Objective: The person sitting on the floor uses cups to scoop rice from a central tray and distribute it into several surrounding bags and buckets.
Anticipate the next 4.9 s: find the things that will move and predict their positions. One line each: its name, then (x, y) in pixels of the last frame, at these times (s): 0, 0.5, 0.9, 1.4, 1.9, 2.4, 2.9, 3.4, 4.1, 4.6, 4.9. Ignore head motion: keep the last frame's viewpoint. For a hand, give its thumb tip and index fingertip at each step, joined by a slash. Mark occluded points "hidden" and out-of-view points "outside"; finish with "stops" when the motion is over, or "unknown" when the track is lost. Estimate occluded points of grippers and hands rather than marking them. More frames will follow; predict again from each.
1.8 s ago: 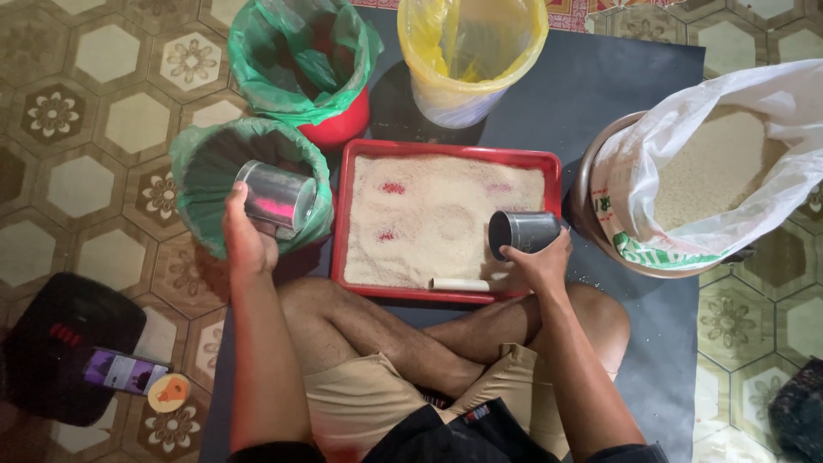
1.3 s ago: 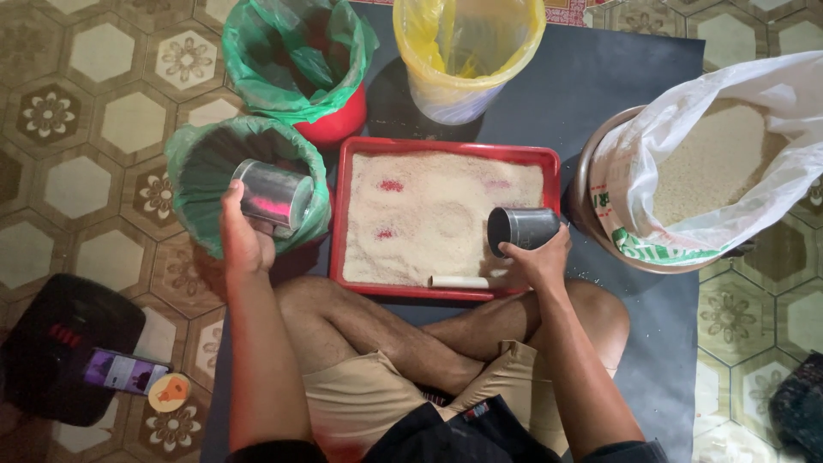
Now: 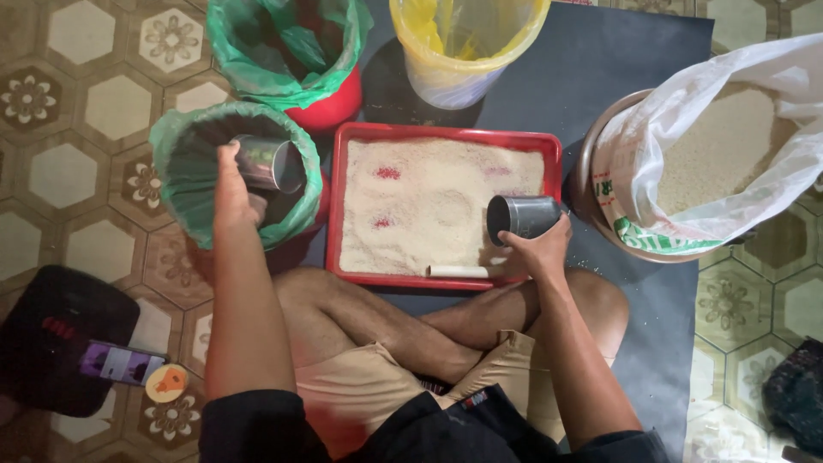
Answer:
small shiny steel cup: (266, 163) (263, 164) (260, 157) (412, 212) (407, 207) (448, 215) (385, 185) (450, 191) (432, 214) (444, 219) (398, 247)
large dark steel cup: (522, 219) (525, 218) (527, 217) (530, 217) (532, 217) (505, 216) (533, 196) (501, 196) (484, 213) (509, 205) (525, 198)
left hand: (233, 130)/(250, 145) (223, 136)/(236, 151) (208, 126)/(227, 132) (410, 180)/(407, 187) (419, 227)/(387, 189) (462, 223)/(416, 210) (399, 200)/(357, 167) (465, 205)/(424, 184) (455, 232)/(406, 206) (471, 250)/(418, 207) (409, 268)/(409, 261)
right hand: (496, 233)/(558, 209) (499, 233)/(560, 209) (501, 230)/(563, 208) (502, 231)/(568, 208) (503, 247)/(568, 207) (479, 235)/(532, 207) (506, 221)/(569, 192) (471, 222)/(523, 184) (458, 240)/(518, 200) (503, 216)/(521, 213) (516, 208)/(537, 207)

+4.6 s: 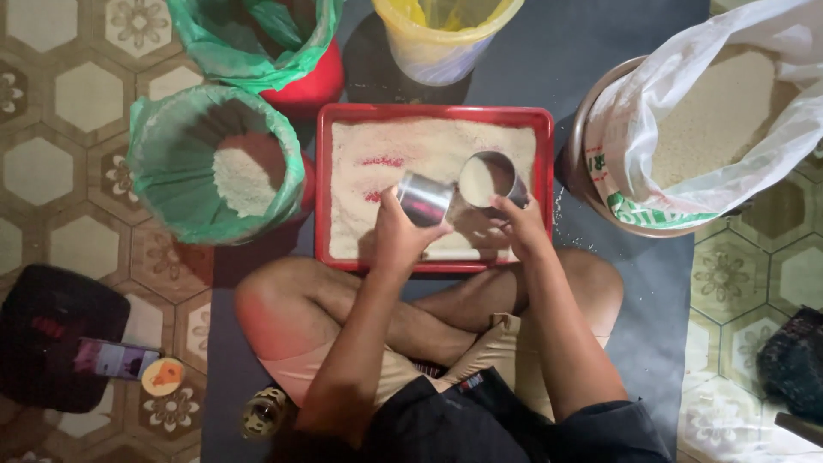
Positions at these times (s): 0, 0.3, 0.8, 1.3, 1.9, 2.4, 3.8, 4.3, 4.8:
small shiny steel cup: (424, 199) (381, 230) (447, 192) (449, 200) stops
large dark steel cup: (492, 181) (508, 173) (513, 172) (514, 180) (512, 174) (512, 170) (509, 162) stops
short white leveling stick: (450, 255) (450, 255) (450, 255) (472, 260) (466, 257) stops
left hand: (454, 230)/(398, 187) (394, 250)/(394, 244) (446, 211)/(447, 213) (438, 259)/(439, 250) (438, 268)/(436, 251) (430, 265)/(433, 249) (428, 265)/(427, 256) stops
right hand: (487, 193)/(505, 190) (499, 184)/(522, 183) (492, 195)/(552, 176) (484, 212)/(560, 173) (481, 213)/(557, 166) (482, 208)/(561, 158) (480, 210)/(561, 148) stops

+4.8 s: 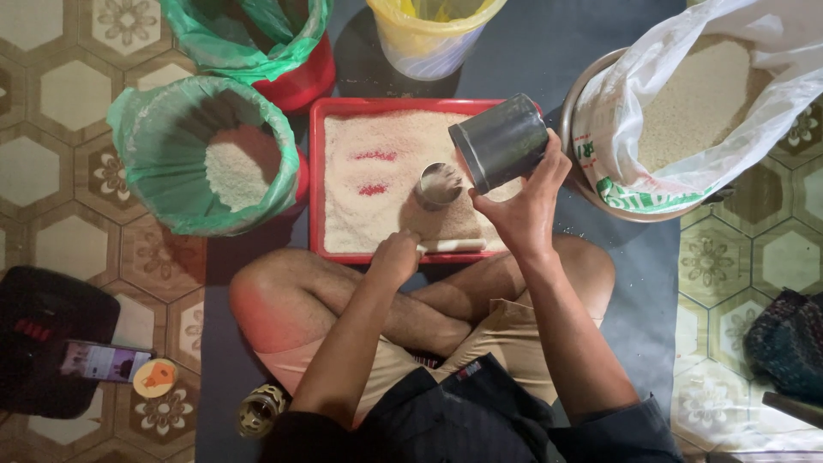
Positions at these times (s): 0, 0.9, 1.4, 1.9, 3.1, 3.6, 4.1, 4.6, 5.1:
large dark steel cup: (499, 143) (495, 143) (496, 143) (496, 141) (492, 145) (489, 207) (505, 183) (494, 151) (490, 144)
left hand: (419, 255)/(415, 247) (419, 253)/(415, 249) (420, 253)/(415, 248) (422, 253)/(415, 249) (416, 252)/(412, 237) (401, 255)/(406, 239) (404, 256)/(406, 241) stops
right hand: (469, 192)/(552, 126) (469, 193)/(549, 125) (469, 195)/(548, 124) (469, 193)/(549, 122) (479, 197)/(536, 136) (468, 234)/(515, 198) (482, 210)/(544, 160) (475, 206)/(542, 122) (481, 199)/(541, 121)

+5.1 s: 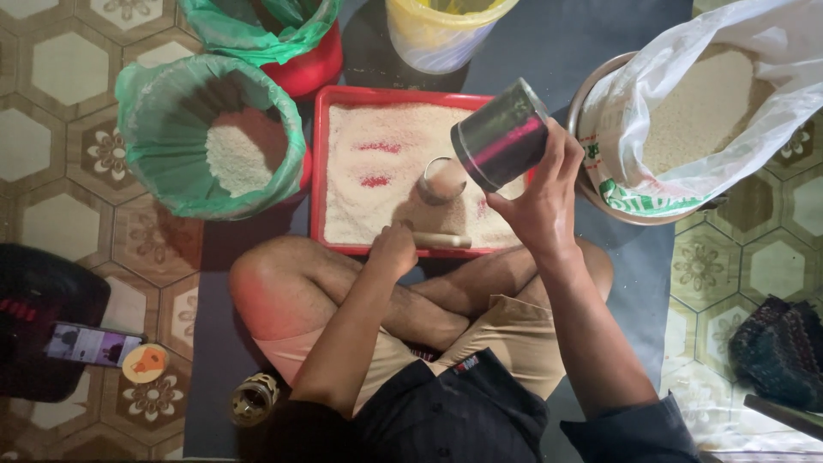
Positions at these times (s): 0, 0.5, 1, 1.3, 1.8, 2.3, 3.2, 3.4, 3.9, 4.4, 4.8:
large dark steel cup: (502, 135) (519, 164) (497, 200) (510, 165) (501, 142) (528, 157) (534, 161) (535, 160) (532, 164) (531, 160) (523, 167)
short white leveling stick: (440, 240) (440, 240) (438, 241) (441, 230) (451, 209) (448, 179) (457, 195) (464, 208) (419, 158) (446, 221) (443, 230)
left hand: (410, 250)/(404, 234) (406, 247)/(407, 232) (406, 246)/(405, 234) (408, 240)/(406, 229) (425, 229)/(413, 224) (431, 203)/(413, 199) (428, 218)/(419, 209) (439, 228)/(429, 219) (410, 186)/(396, 188) (419, 244)/(410, 223) (461, 207)/(424, 158)
right hand: (488, 191)/(554, 113) (498, 206)/(556, 147) (481, 232)/(528, 189) (483, 210)/(553, 136) (488, 195)/(549, 128) (502, 198)/(575, 144) (499, 195)/(574, 153) (499, 195)/(574, 152) (498, 196)/(571, 156) (498, 193)/(570, 159) (493, 200)/(562, 162)

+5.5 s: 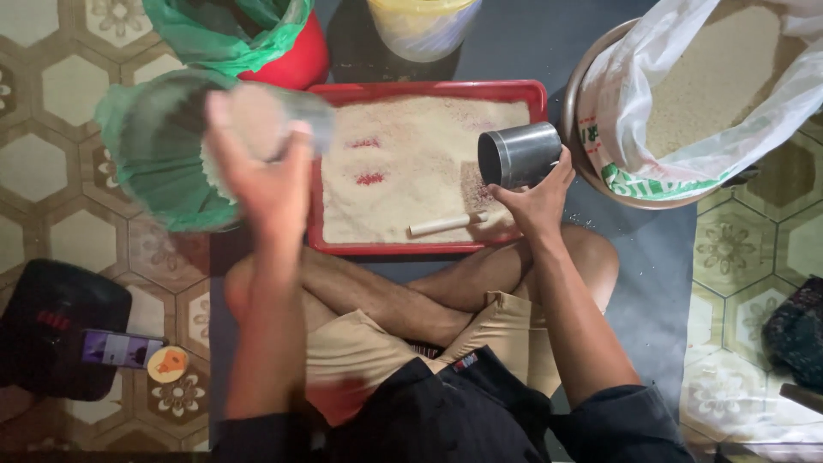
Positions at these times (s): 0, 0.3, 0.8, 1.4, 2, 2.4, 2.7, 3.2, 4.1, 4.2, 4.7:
small shiny steel cup: (274, 123) (209, 139) (232, 150) (212, 143) (207, 141) (208, 144) (207, 145) (208, 146) (339, 157) (362, 165) (374, 181)
left hand: (305, 131)/(224, 96) (214, 117)/(166, 113) (216, 126)/(211, 125) (169, 126)/(188, 127) (164, 134)/(184, 131) (165, 133)/(180, 137) (162, 134)/(179, 143) (163, 133)/(178, 144) (313, 143)/(327, 144) (356, 176)/(355, 158) (400, 202)/(351, 163)

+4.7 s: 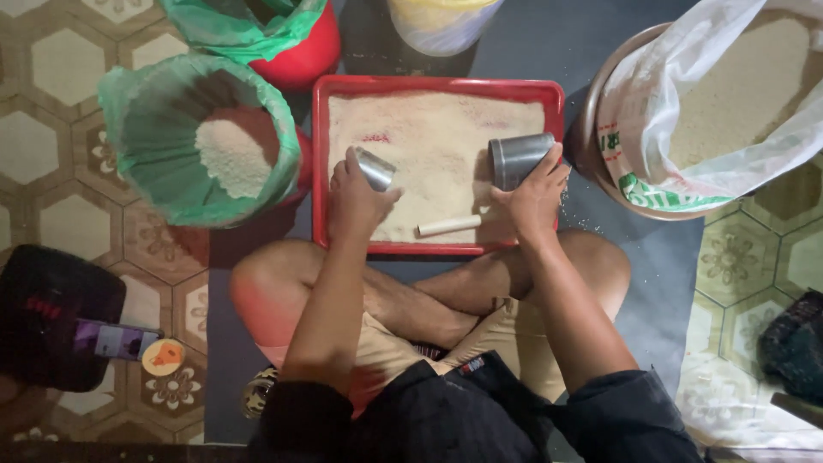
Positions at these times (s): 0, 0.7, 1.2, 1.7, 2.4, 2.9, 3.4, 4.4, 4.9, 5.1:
small shiny steel cup: (373, 171) (409, 146) (349, 103) (416, 91) (385, 144) (410, 147) (421, 177) (443, 166) stops
large dark steel cup: (521, 161) (494, 142) (520, 114) (470, 104) (481, 146) (477, 146) (518, 154) (521, 135) (512, 129) (507, 134)
short white leveling stick: (449, 225) (449, 225) (449, 225) (449, 225) (449, 225) (449, 225) (449, 225) (460, 214) (413, 214) (423, 206)
left hand: (400, 194)/(350, 151) (428, 161)/(382, 151) (375, 130)/(321, 101) (441, 121)/(392, 91) (412, 167)/(360, 136) (439, 170)/(373, 144) (432, 198)/(434, 194) (429, 219)/(432, 213) (390, 227)/(390, 211) (394, 230)/(396, 211)
right hand: (491, 190)/(559, 147) (476, 157)/(536, 137) (481, 140)/(552, 110) (440, 134)/(499, 89) (446, 180)/(516, 137) (478, 159)/(495, 158) (519, 165)/(524, 171) (487, 171)/(573, 132) (478, 172)/(567, 119) (474, 177)/(561, 122)

